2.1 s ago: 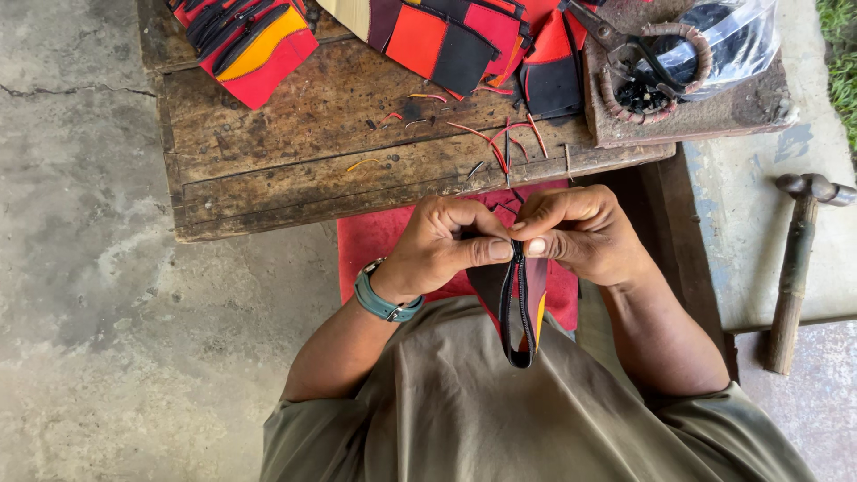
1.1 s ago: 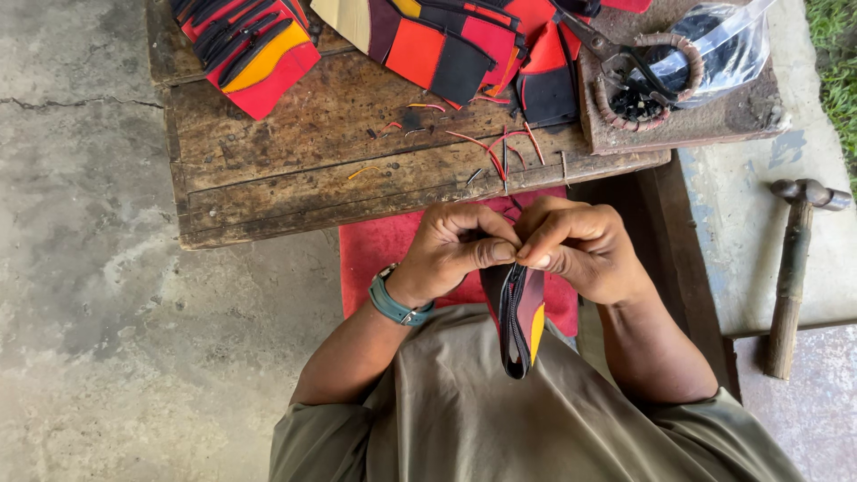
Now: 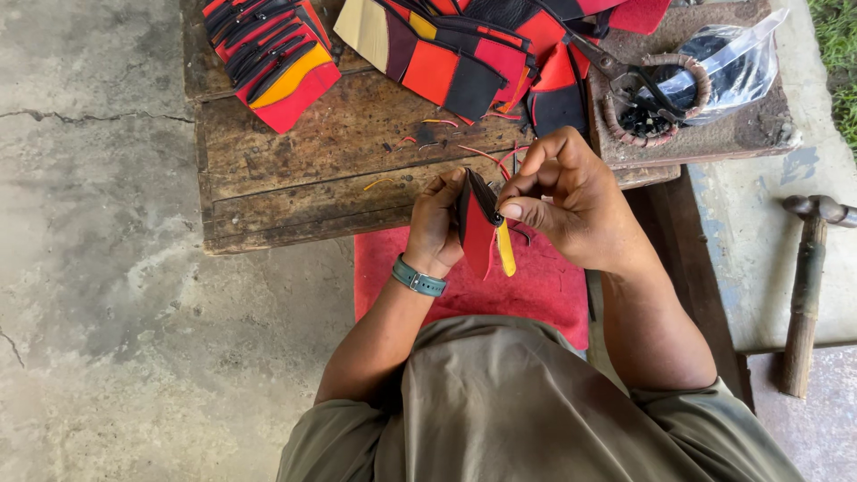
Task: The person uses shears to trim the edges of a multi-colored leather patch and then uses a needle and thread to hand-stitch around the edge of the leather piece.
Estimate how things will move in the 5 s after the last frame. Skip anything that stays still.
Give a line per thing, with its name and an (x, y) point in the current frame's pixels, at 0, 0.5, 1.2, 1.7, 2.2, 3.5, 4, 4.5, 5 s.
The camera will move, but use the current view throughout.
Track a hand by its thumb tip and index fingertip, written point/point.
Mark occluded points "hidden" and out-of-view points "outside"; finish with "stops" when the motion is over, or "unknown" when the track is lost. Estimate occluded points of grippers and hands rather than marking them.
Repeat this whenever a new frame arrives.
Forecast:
patchwork leather zipper pouch: (483, 228) (463, 215) (451, 219) (493, 228) (493, 226) (470, 200) (475, 199) (489, 246) (502, 217)
left hand: (455, 173)/(463, 177) (467, 167)/(457, 150) (468, 158)/(454, 125) (476, 173)/(479, 177) (472, 156)/(476, 156) (481, 165)/(471, 123) (473, 175)/(475, 156) (506, 209)/(502, 186) (505, 182)/(502, 182)
right hand: (507, 206)/(532, 171) (495, 255)/(506, 219) (484, 255)/(498, 238) (513, 189)/(536, 155) (510, 206)/(524, 172) (488, 246)/(490, 233) (531, 220)/(523, 215) (519, 182)/(529, 180) (527, 172)/(549, 145)

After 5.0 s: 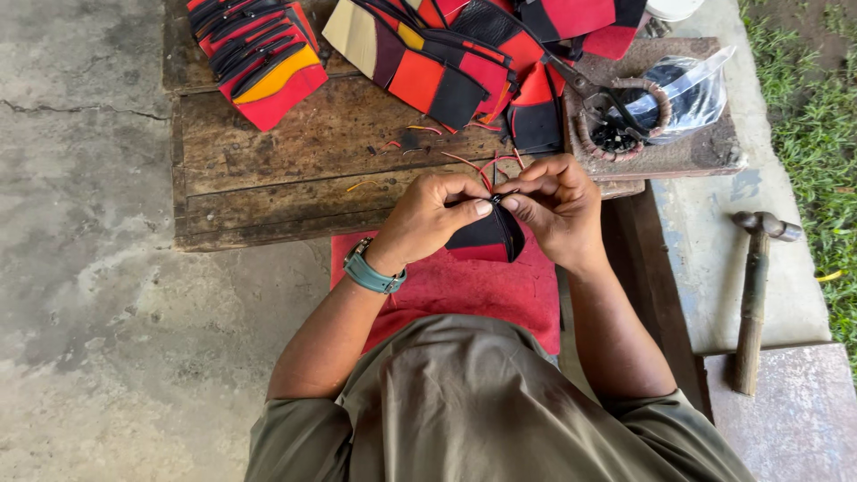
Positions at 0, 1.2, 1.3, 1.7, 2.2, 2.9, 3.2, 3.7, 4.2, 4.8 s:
patchwork leather zipper pouch: (485, 241) (456, 240) (448, 235) (505, 283) (475, 305) (484, 301) stops
left hand: (488, 208)/(484, 208) (448, 184)/(450, 182) (427, 183)/(429, 177) (447, 230)/(452, 232) (464, 254)/(468, 253) (468, 265)/(472, 264) (470, 268)/(473, 268) (472, 273)/(479, 270) (475, 269)/(477, 259) (476, 274)/(477, 267)
right hand: (508, 199)/(528, 175) (509, 267)/(494, 243) (491, 270)/(489, 255) (524, 235)/(521, 223) (505, 268)/(494, 250) (495, 271)/(473, 231) (491, 273)/(471, 229) (491, 272)/(476, 251) (503, 267)/(494, 244) (500, 269)/(490, 251)

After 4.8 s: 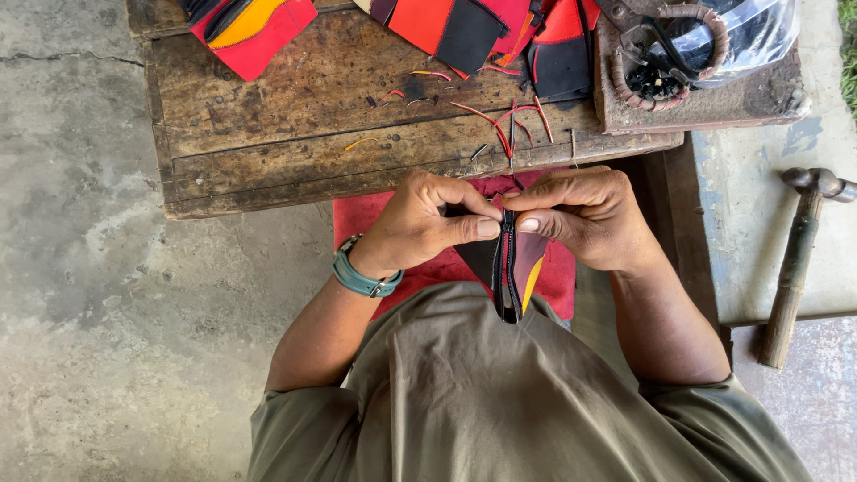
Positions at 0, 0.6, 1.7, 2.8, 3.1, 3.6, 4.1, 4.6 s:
patchwork leather zipper pouch: (506, 262) (502, 276) (481, 236) (482, 187) (463, 183) (460, 162) stops
left hand: (493, 229)/(495, 220) (502, 232)/(501, 225) (471, 187)/(470, 185) (457, 102)/(476, 120) (465, 116)/(462, 122) (467, 119)/(461, 108) (482, 145)/(478, 115) (470, 103)/(469, 98)
right hand: (522, 224)/(512, 202) (523, 230)/(515, 219) (514, 241)/(481, 226) (516, 160)/(549, 124) (499, 208)/(512, 172) (480, 209)/(493, 178) (479, 225)/(494, 213) (491, 187)/(514, 175)

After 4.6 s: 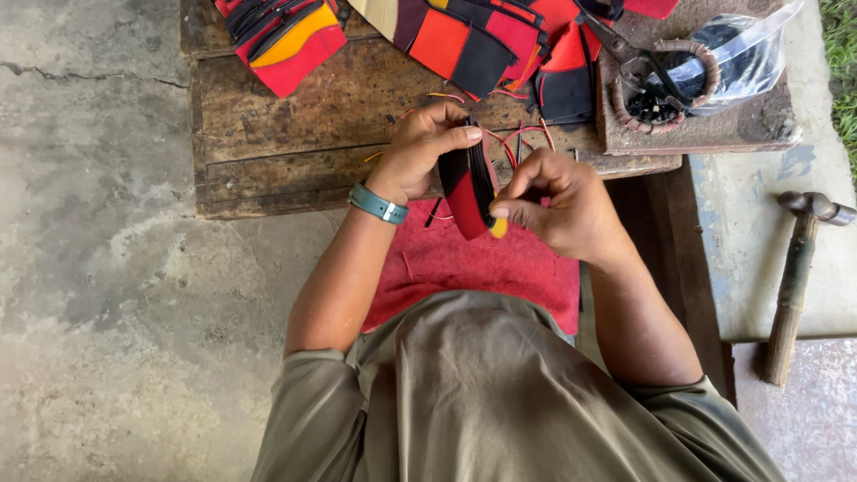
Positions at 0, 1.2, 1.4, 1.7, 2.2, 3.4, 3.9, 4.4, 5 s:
patchwork leather zipper pouch: (470, 187) (531, 249) (547, 183) (521, 195) (520, 182) (513, 181) (503, 184) (509, 183) (520, 173)
left hand: (476, 138)/(475, 134) (543, 219)/(544, 186) (562, 210)/(548, 156) (543, 216)/(532, 153) (517, 205)/(520, 178) (495, 170)/(496, 159) (481, 170)/(487, 159) (501, 172)/(500, 157) (508, 189)/(511, 155)
right hand: (496, 209)/(517, 199) (531, 202)/(525, 221) (579, 164)/(552, 167) (539, 184)/(529, 186) (519, 191)/(511, 174) (502, 182)/(500, 189) (500, 170)/(485, 185) (492, 185)/(490, 192) (512, 172)/(499, 181)

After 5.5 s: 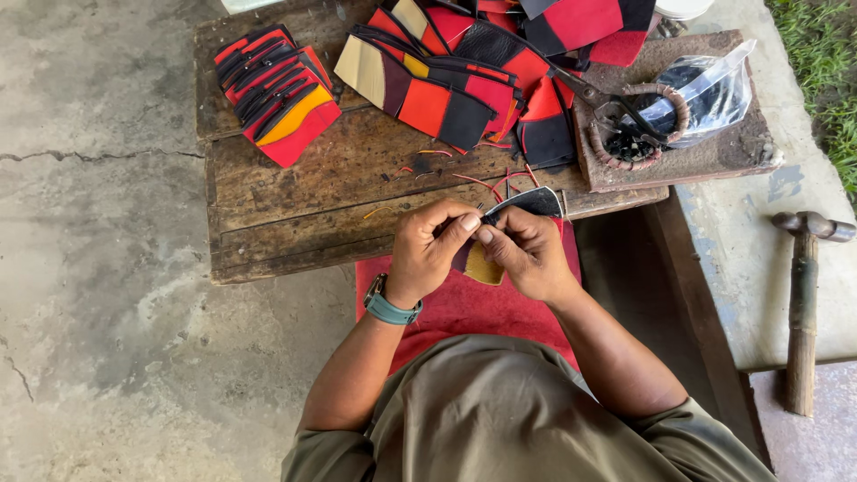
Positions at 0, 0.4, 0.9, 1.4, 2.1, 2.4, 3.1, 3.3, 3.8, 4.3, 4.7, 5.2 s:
patchwork leather zipper pouch: (495, 237) (492, 238) (501, 224) (503, 243) (531, 234) (523, 228) (454, 147) (452, 155) (441, 159) (443, 172) (469, 177) (456, 181)
left hand: (475, 215)/(476, 215) (477, 201)/(482, 207) (471, 197)/(481, 197) (485, 230)/(484, 181) (515, 222)/(500, 180) (504, 208)/(493, 180) (409, 164)/(399, 163) (403, 170)/(396, 168) (398, 161)/(396, 169) (400, 170)/(395, 163) (446, 175)/(437, 163) (429, 170)/(421, 161)
right hand: (485, 232)/(494, 247) (481, 228)/(493, 243) (479, 227)/(492, 238) (476, 248)/(489, 210) (498, 224)/(525, 200) (489, 226)/(496, 189) (497, 215)/(538, 136) (483, 199)/(489, 174) (535, 157)/(479, 190) (466, 209)/(466, 194) (467, 217)/(470, 195) (459, 221)/(457, 200)

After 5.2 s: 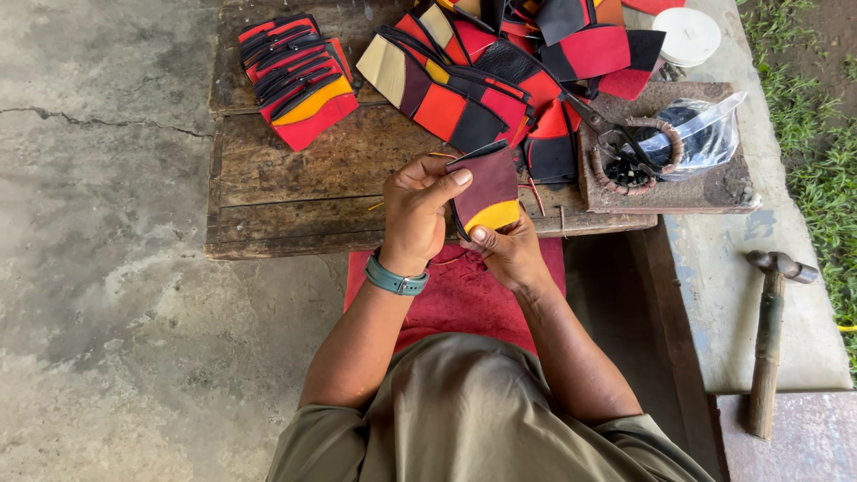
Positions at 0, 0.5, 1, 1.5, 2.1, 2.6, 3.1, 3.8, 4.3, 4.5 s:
patchwork leather zipper pouch: (483, 190) (489, 197) (469, 221) (502, 248) (504, 322) (492, 310) (455, 183) (481, 190) (471, 188) (451, 183)
left hand: (463, 176)/(456, 166) (475, 186)/(467, 178) (446, 192)/(443, 193) (480, 232)/(485, 230) (487, 299)/(481, 292) (469, 285)/(468, 280) (467, 216)/(466, 189) (453, 196)/(451, 181) (439, 184)/(439, 165) (467, 203)/(464, 178)
right hand: (478, 229)/(477, 211) (477, 228)/(477, 212) (488, 247)/(489, 217) (503, 243)/(510, 236) (505, 309)/(523, 301) (489, 291)/(494, 281) (541, 186)/(518, 179) (491, 225)/(488, 213) (495, 212)/(491, 207) (527, 196)/(493, 206)

